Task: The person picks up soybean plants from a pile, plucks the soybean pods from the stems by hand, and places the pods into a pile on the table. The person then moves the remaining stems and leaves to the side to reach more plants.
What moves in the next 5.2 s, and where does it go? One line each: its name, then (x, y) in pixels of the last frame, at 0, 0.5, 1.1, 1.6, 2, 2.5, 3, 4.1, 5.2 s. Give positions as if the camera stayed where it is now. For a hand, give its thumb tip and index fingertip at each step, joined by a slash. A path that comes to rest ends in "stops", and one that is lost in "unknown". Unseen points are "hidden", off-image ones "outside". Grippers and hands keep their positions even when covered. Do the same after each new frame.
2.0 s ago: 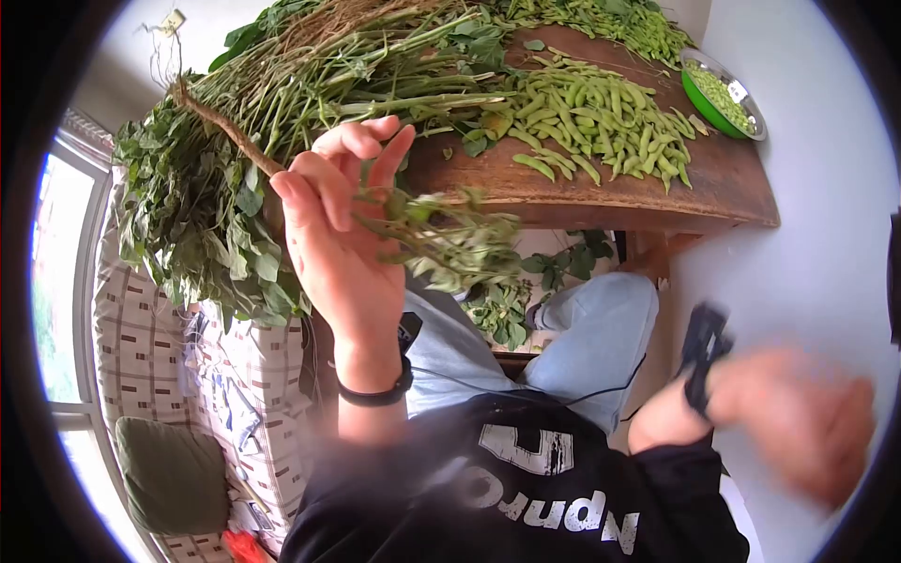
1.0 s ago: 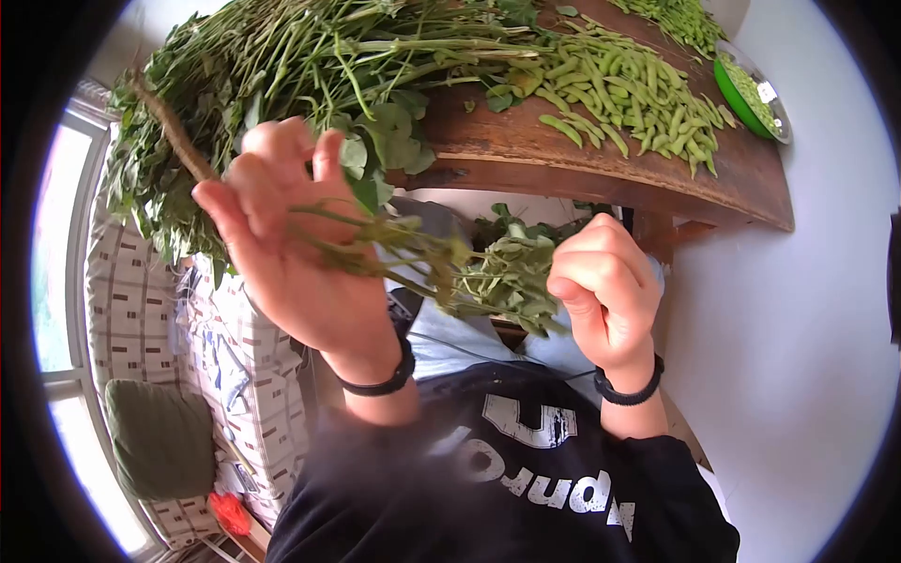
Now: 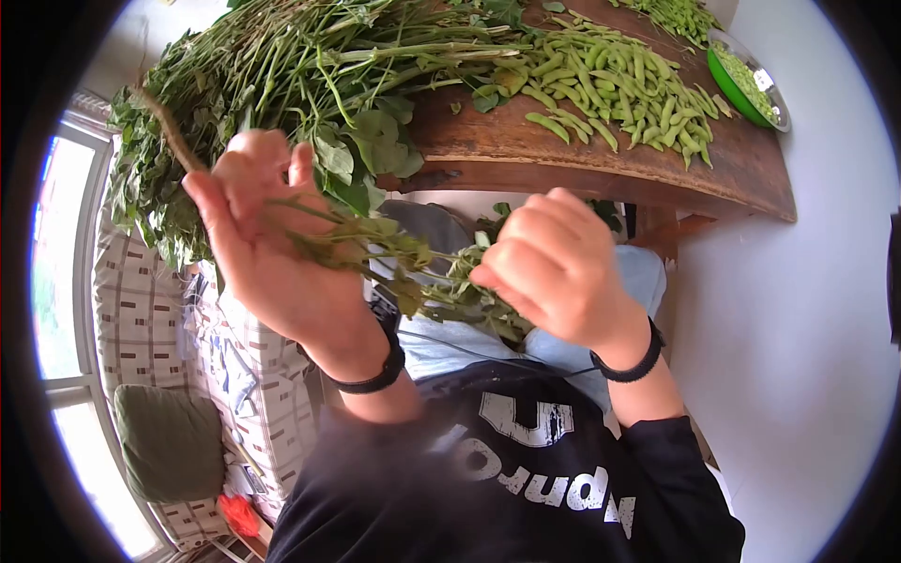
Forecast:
soybean plant with long bare root: (352, 246) (433, 251) (370, 240) (386, 279) (410, 283) (404, 279) (331, 295) (266, 51) hidden
left hand: (189, 191)/(245, 213) (348, 170)/(449, 166) (199, 183)/(261, 216) (233, 232)/(309, 287) (281, 231)/(358, 288) (258, 189)/(321, 263) (149, 273)/(178, 301) (266, 33)/outside (263, 33)/(266, 1)
right hand: (476, 286)/(502, 268) (437, 281)/(484, 253) (750, 557)/(768, 503) (429, 281)/(451, 263) (440, 298)/(453, 285) (441, 318)/(454, 306) (704, 74)/(699, 68) unknown

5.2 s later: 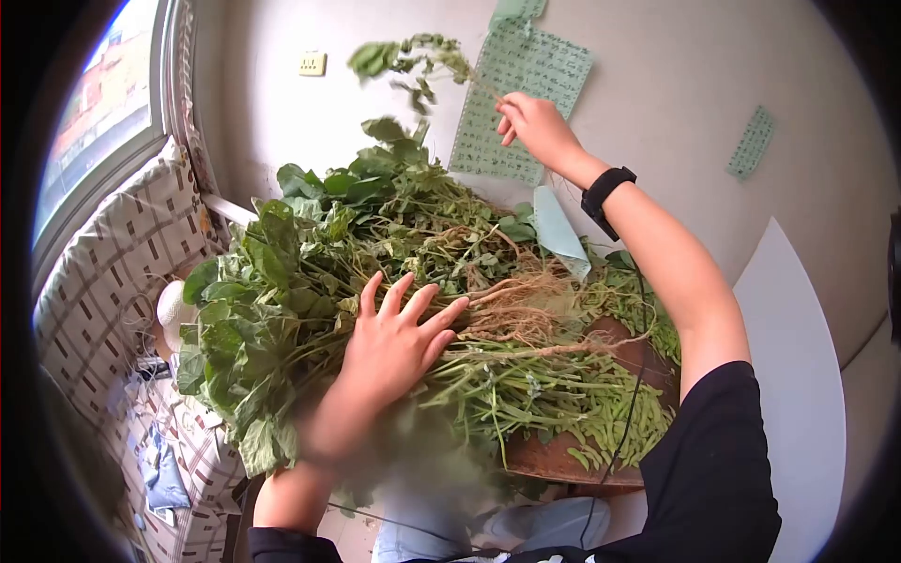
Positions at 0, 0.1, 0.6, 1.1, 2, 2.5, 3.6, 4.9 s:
small wilted soybean plant: (429, 59) (463, 27) (778, 322) (726, 530) (644, 546) (572, 526) hidden hidden
left hand: (451, 334)/(463, 299) (447, 333)/(465, 298) (688, 465)/(761, 444) (780, 496)/(779, 462) (684, 506)/(685, 503) (571, 506)/(581, 523) (443, 309)/(451, 263) (458, 333)/(486, 270)
right hand: (504, 108)/(504, 120) (543, 92)/(536, 99) (858, 345)/(866, 330) (799, 467)/(802, 465) (617, 552)/(634, 547) outside (839, 305)/(818, 242) (698, 112)/(681, 110)

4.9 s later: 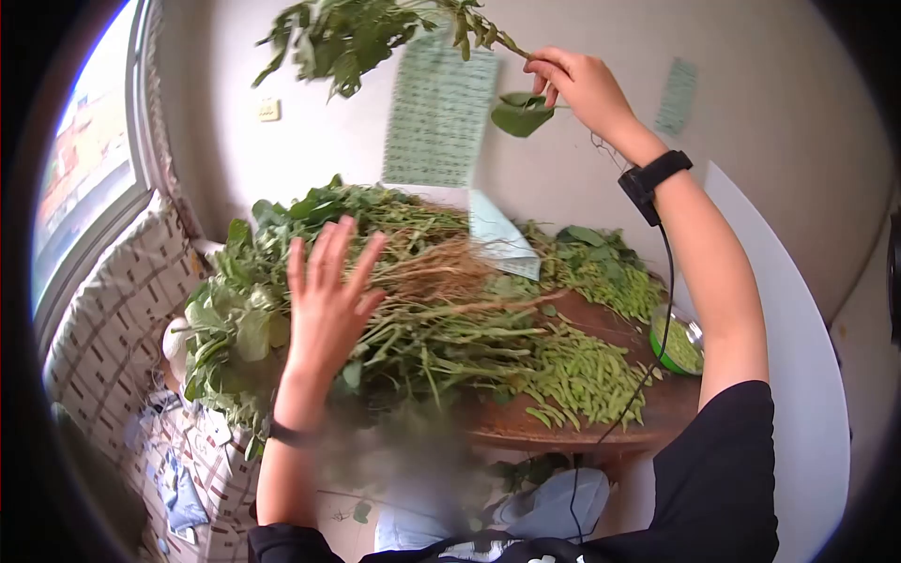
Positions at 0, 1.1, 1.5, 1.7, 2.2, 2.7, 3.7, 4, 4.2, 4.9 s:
leafy soybean plant with bushy root: (443, 21) (604, 482) (523, 471) (516, 471) (524, 482) (529, 465) (537, 477) (540, 493) (533, 488) (516, 491)
left hand: (377, 295)/(378, 236) (606, 454)/(613, 457) (525, 445)/(530, 445) (521, 445)/(524, 446) (525, 454)/(533, 458) (524, 427)/(528, 432) (523, 427)/(531, 433) (524, 442)/(535, 448) (517, 433)/(519, 439) (480, 443)/(493, 444)
right hand: (539, 67)/(529, 72) (611, 486)/(631, 472) (588, 535)/(601, 525) (597, 513)/(600, 507) (529, 490)/(539, 484) outside/(728, 562) (714, 413)/(715, 398) (547, 490)/(561, 481) (530, 519)/(542, 511) (525, 504)/(548, 487)

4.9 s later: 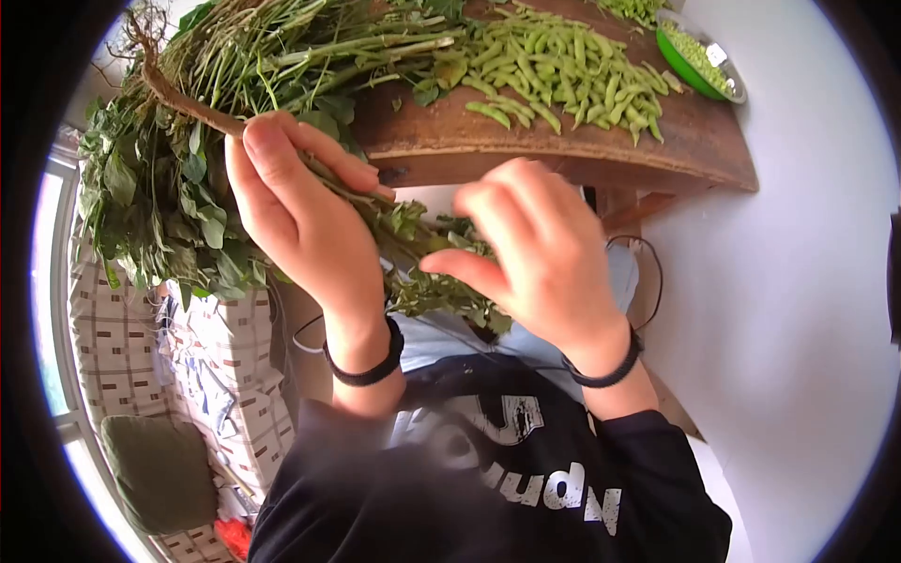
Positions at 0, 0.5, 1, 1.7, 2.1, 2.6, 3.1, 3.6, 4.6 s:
leafy soybean plant with bushy root: (387, 225) (346, 216) (348, 227) (396, 218) (410, 236) (364, 208) (370, 262) (335, 241) (400, 232)
left hand: (249, 129)/(309, 129) (209, 131)/(253, 130) (151, 210)/(224, 165) (245, 94)/(293, 135) (264, 123)/(334, 169) (168, 126)/(244, 160) (200, 132)/(268, 210) (143, 163)/(226, 208) (225, 246)/(354, 243)
right hand: (437, 254)/(474, 213) (571, 503)/(601, 437) (452, 276)/(472, 228) (458, 320)/(494, 266) (428, 295)/(447, 284) (820, 203)/(812, 162) (430, 291)/(441, 273) (732, 57)/(727, 36) (398, 288)/(406, 273)

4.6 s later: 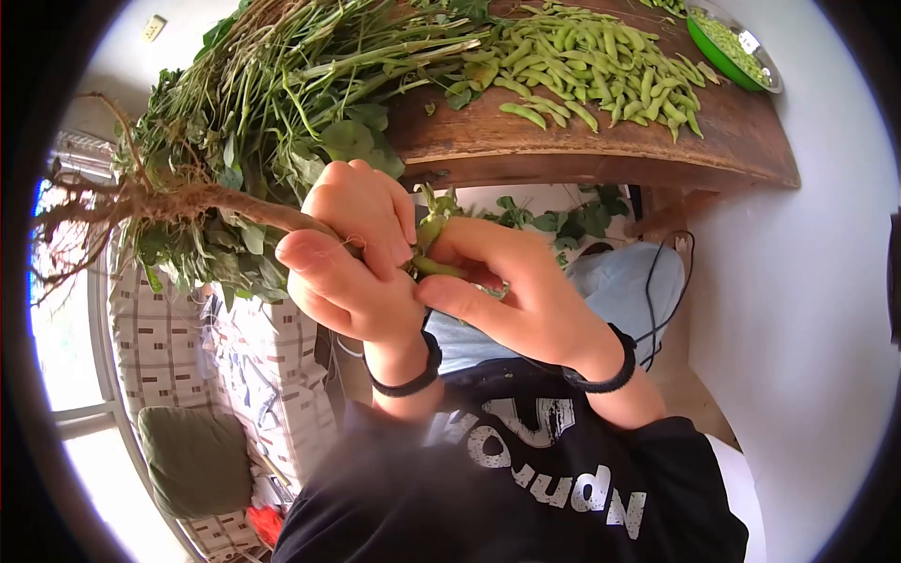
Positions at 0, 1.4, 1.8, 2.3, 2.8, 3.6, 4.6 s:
leafy soybean plant with bushy root: (427, 246) (403, 288) (348, 291) (347, 282) (365, 268) (103, 194) (226, 79)
left hand: (251, 272)/(380, 260) (257, 175)/(329, 238) (162, 258)/(199, 291) (194, 262)/(197, 285) (190, 269)/(200, 286) unknown
right hand: (429, 299)/(438, 283) (413, 273)/(425, 250) (857, 354)/(815, 308) (501, 273)/(494, 234) (556, 278)/(541, 250) (637, 255)/(616, 243) unknown

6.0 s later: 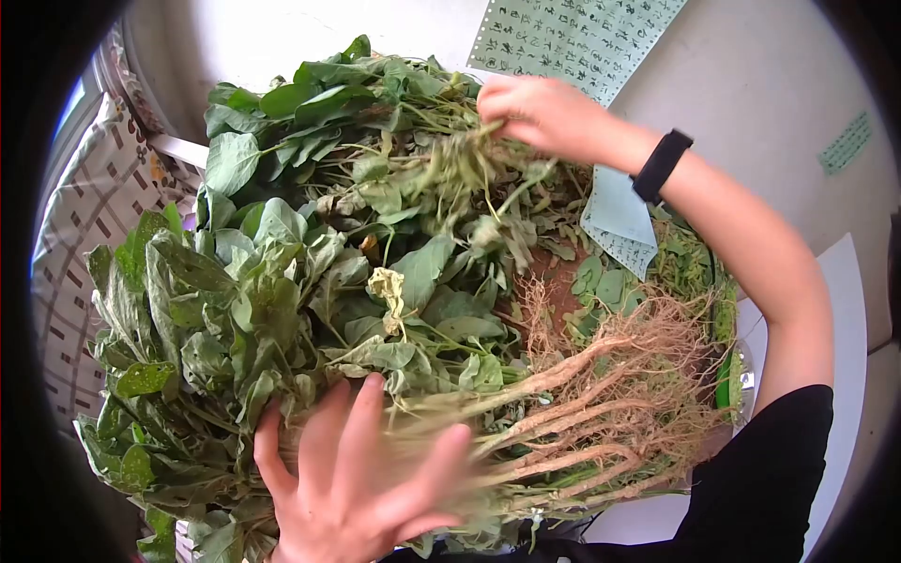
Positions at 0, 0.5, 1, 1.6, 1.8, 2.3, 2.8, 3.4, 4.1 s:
left hand: (471, 514)/(455, 428) (481, 513)/(461, 412) (472, 503)/(454, 415) (476, 504)/(455, 409) (472, 506)/(457, 424) (463, 525)/(451, 428) (477, 531)/(454, 417) (474, 517)/(444, 426) (448, 514)/(495, 517)
right hand: (496, 130)/(497, 123) (547, 103)/(544, 82) (538, 176)/(539, 159) (486, 178)/(489, 164) (481, 179)/(482, 163) outside (521, 178)/(531, 159) (561, 43)/(557, 43) unknown

